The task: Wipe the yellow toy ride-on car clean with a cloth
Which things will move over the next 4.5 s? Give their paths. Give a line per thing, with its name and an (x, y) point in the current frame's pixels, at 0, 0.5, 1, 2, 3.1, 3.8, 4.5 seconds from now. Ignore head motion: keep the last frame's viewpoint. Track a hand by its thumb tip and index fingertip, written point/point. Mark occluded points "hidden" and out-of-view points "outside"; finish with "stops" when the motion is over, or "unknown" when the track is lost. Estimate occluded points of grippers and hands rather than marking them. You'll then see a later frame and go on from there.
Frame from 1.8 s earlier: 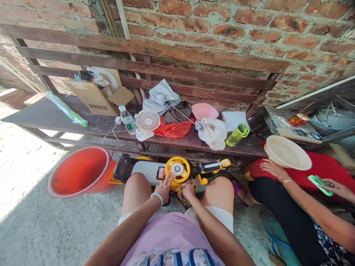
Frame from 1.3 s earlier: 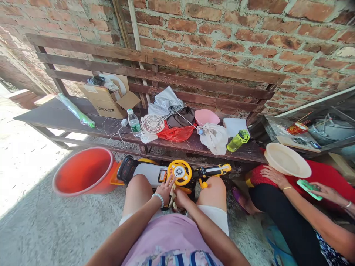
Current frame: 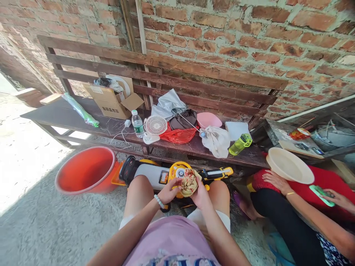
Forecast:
yellow patterned cloth: (188, 183) (183, 186) (185, 198) (186, 190) (186, 172) (181, 169) (196, 168)
left hand: (181, 188)/(184, 179) (179, 178)/(182, 178) (176, 181)/(182, 183) (183, 183)/(192, 184) (175, 167)/(181, 167) (161, 158)/(158, 162) (171, 190)/(171, 189)
right hand: (195, 175)/(186, 176) (193, 183)/(189, 185) (190, 191)/(180, 192) (185, 182)/(184, 179) (205, 154)/(197, 157) (208, 156)/(207, 157) (221, 146)/(222, 137)

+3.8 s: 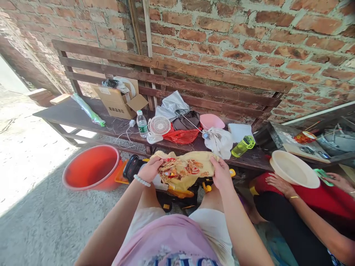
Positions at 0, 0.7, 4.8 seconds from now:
yellow patterned cloth: (184, 168) (199, 167) (183, 156)
left hand: (164, 157)/(161, 161) (173, 188)/(174, 187) (184, 167)/(181, 160)
right hand: (210, 156)/(210, 157) (224, 145)/(224, 137) (179, 174)/(179, 162)

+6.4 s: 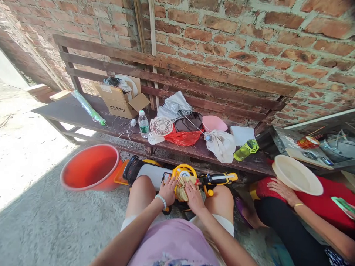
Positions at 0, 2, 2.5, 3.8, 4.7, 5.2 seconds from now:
yellow patterned cloth: (186, 186) (189, 157) (185, 191) (190, 185) (207, 176) (223, 176)
left hand: (173, 194)/(178, 181) (172, 190)/(170, 183) (169, 191)/(169, 183) (171, 199)/(179, 182) stops
right hand: (191, 195)/(183, 188) (191, 169)/(188, 159) (186, 198)/(178, 192) (186, 198)/(192, 182) (211, 182)/(207, 170) (226, 184)/(224, 172)

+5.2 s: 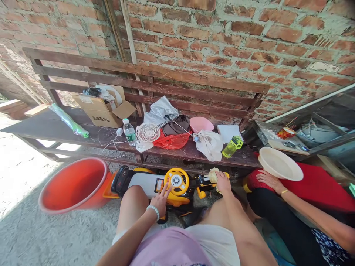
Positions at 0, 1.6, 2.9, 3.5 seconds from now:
yellow patterned cloth: (214, 175) hidden (216, 175) (216, 190)

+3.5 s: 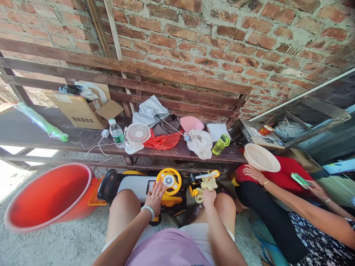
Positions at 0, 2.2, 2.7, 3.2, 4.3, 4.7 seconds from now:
yellow patterned cloth: (207, 187) (193, 193) (193, 200) (184, 200) (183, 190) (182, 193)
right hand: (202, 189)/(202, 180) (193, 191)/(190, 187) (193, 197)/(192, 197) (183, 197)/(182, 185) (177, 193)/(172, 184) unknown

